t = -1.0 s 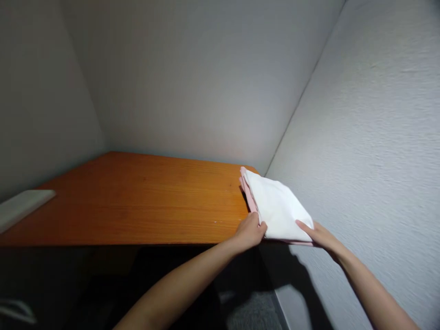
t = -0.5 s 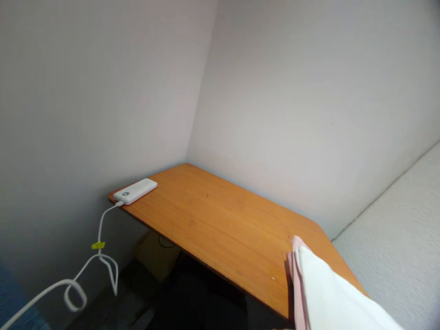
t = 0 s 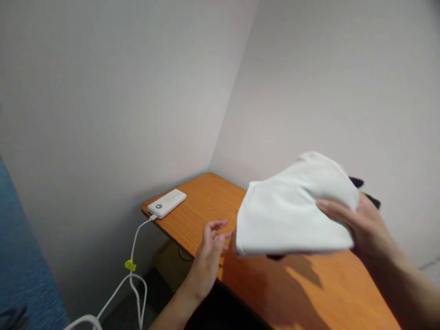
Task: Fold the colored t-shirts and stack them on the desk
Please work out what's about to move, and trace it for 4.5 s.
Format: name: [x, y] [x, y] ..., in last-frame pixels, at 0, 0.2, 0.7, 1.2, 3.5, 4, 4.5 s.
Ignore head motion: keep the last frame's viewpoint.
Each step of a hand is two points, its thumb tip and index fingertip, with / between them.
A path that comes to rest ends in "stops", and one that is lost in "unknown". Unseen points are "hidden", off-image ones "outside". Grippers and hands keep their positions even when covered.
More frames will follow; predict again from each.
stack of colored t-shirts: [297, 209] [255, 157] [210, 168] stops
black t-shirt with logo: hidden hidden [226, 174] hidden [303, 318] [347, 287] hidden
pink t-shirt: [294, 150] [277, 128] [207, 165] stops
yellow t-shirt: hidden [282, 136] [216, 160] stops
left hand: [223, 236]/[226, 231] [202, 222]/[202, 215] [205, 229]/[204, 225] [205, 228]/[204, 225] [267, 269]/[262, 260] [253, 224]/[251, 222] [373, 114]/[342, 78]
right hand: [318, 204]/[319, 190] [246, 159]/[255, 151] [222, 177]/[224, 181] unknown

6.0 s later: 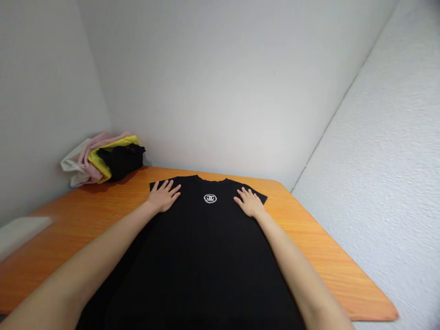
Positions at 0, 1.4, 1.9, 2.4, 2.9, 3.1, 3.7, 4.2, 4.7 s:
black t-shirt with logo: [205, 247] [172, 239] [161, 252] [163, 254] [171, 241] [169, 243] [183, 227] [158, 258] [151, 275]
left hand: [181, 193]/[182, 185] [141, 270]/[141, 263] [90, 310]/[97, 304] [109, 229]/[109, 240] [155, 187]/[149, 186] [157, 182]/[152, 183] [182, 196]/[184, 190] [150, 186]/[163, 183] outside/[112, 317]
right hand: [236, 196]/[239, 190] [206, 156]/[209, 151] [166, 172]/[170, 167] [163, 197]/[173, 189] [154, 200]/[171, 187] [155, 199]/[173, 187] [127, 242]/[143, 214] outside outside/[172, 314]

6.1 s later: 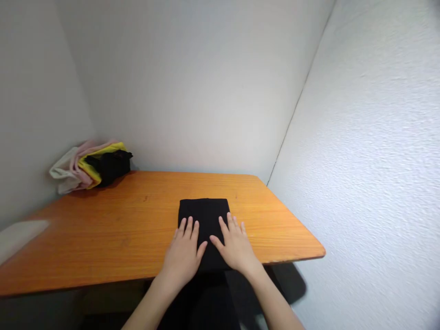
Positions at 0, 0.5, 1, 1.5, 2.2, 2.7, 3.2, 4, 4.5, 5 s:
black t-shirt with logo: [205, 227] [280, 222] [250, 205] stops
pink t-shirt: [76, 163] [76, 163] [76, 163] [76, 163] [76, 163] [78, 164] [77, 135] [169, 209] [169, 209] [184, 225]
yellow t-shirt: [91, 157] [91, 157] [91, 157] [91, 157] [91, 157] [91, 157] [91, 157] [100, 168] [106, 175] [106, 175]
left hand: [205, 241]/[198, 223] [307, 231]/[302, 211] unknown
right hand: [212, 237]/[221, 218] [289, 226]/[288, 216] unknown

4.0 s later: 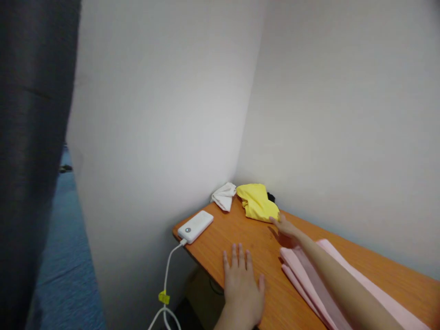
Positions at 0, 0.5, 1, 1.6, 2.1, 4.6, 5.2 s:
pink t-shirt: [337, 284] [337, 284] outside outside outside outside [321, 315]
left hand: [265, 274]/[249, 252] [265, 276]/[248, 254] [263, 279]/[248, 256] [263, 267]/[261, 267] [284, 278]/[273, 262] [328, 80]/[280, 83] [283, 230]/[274, 220]

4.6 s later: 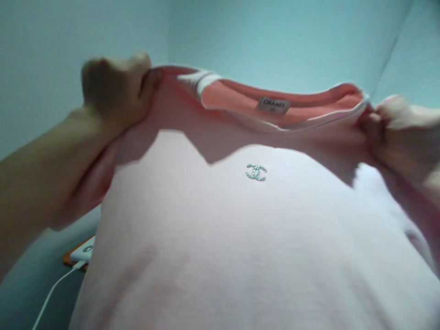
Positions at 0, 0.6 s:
pink t-shirt: [247, 220] [216, 261]
left hand: [161, 80]/[141, 76] [196, 210]/[191, 204]
right hand: [347, 132]/[354, 132] [240, 219]/[246, 214]

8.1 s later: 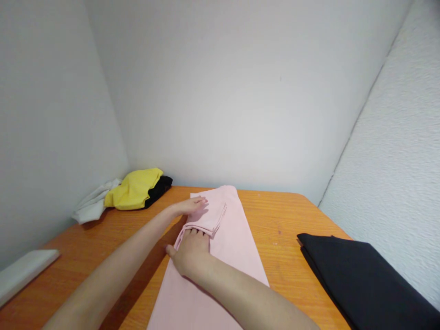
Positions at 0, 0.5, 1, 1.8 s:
pink t-shirt: [217, 257] [219, 266] [216, 295] outside
left hand: [209, 202]/[209, 203] [211, 215]/[211, 205] [169, 230]/[171, 231] outside
right hand: [166, 246]/[187, 229] outside/[114, 314] unknown

